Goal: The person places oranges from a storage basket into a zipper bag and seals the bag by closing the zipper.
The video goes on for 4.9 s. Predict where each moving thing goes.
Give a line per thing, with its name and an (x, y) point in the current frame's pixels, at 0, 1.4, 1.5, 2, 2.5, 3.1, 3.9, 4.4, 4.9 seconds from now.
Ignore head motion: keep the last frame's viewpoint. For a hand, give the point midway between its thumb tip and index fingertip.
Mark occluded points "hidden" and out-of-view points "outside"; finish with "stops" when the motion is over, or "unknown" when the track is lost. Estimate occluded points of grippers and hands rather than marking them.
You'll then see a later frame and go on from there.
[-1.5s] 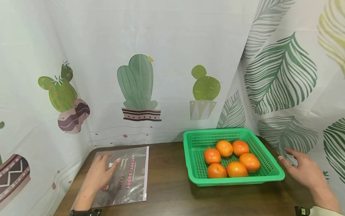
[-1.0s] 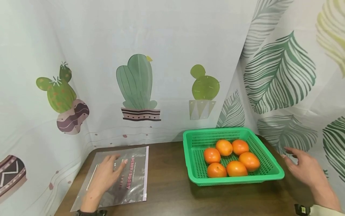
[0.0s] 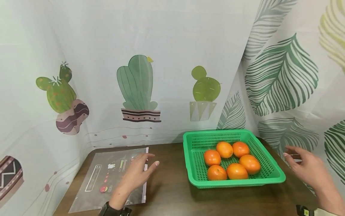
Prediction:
green plastic basket: (231, 158) (231, 158) (231, 158) (231, 158) (231, 157) (231, 158) (226, 158) (225, 158) (221, 159)
left hand: (158, 160) (187, 157) (189, 157) (193, 158) (193, 159) (192, 159) (187, 160) (184, 160) (181, 161)
right hand: (286, 151) (272, 152) (272, 152) (268, 152) (268, 155) (268, 154) (262, 155) (260, 154) (257, 154)

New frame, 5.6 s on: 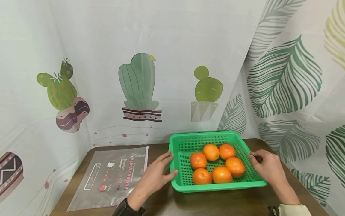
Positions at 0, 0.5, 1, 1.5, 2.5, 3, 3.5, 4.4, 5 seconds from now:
green plastic basket: (217, 161) (213, 161) (210, 161) (207, 161) (203, 162) (202, 162) stops
left hand: (177, 163) (173, 164) (170, 164) (166, 165) (162, 166) unknown
right hand: (252, 156) (250, 156) (246, 156) (242, 156) (238, 156) (236, 156) stops

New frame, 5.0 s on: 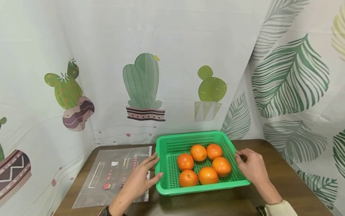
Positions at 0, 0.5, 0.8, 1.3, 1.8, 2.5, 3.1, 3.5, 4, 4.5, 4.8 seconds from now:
left hand: (162, 166) (162, 166) (162, 166) (157, 161) (151, 158) (152, 161) (151, 164) (151, 166) (152, 169) (151, 172) (150, 173)
right hand: (238, 155) (238, 155) (238, 155) (238, 155) (236, 154) (229, 157) (226, 159) (224, 161) (222, 162) stops

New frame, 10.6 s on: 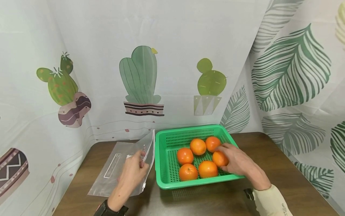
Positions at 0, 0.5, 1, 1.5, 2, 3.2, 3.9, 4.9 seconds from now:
orange: (221, 158) (221, 157) (223, 155) (223, 153) (222, 151) (201, 146) (196, 143) (176, 144)
left hand: (145, 161) (144, 161) (146, 162) (147, 160) (146, 157) (142, 155) (140, 154) (143, 156)
right hand: (219, 159) (220, 158) (222, 156) (222, 153) (220, 152) (201, 146) (195, 144) (176, 146)

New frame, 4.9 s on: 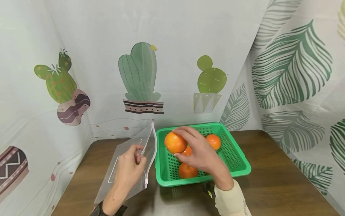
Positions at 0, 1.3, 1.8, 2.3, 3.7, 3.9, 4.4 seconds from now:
clear zipper bag: (127, 166) (132, 169) (133, 168) stops
orange: (176, 142) (157, 142) (155, 144) (154, 147) (153, 153) (153, 154) (150, 155)
right hand: (176, 144) (156, 145) (155, 147) (154, 149) (152, 155) stops

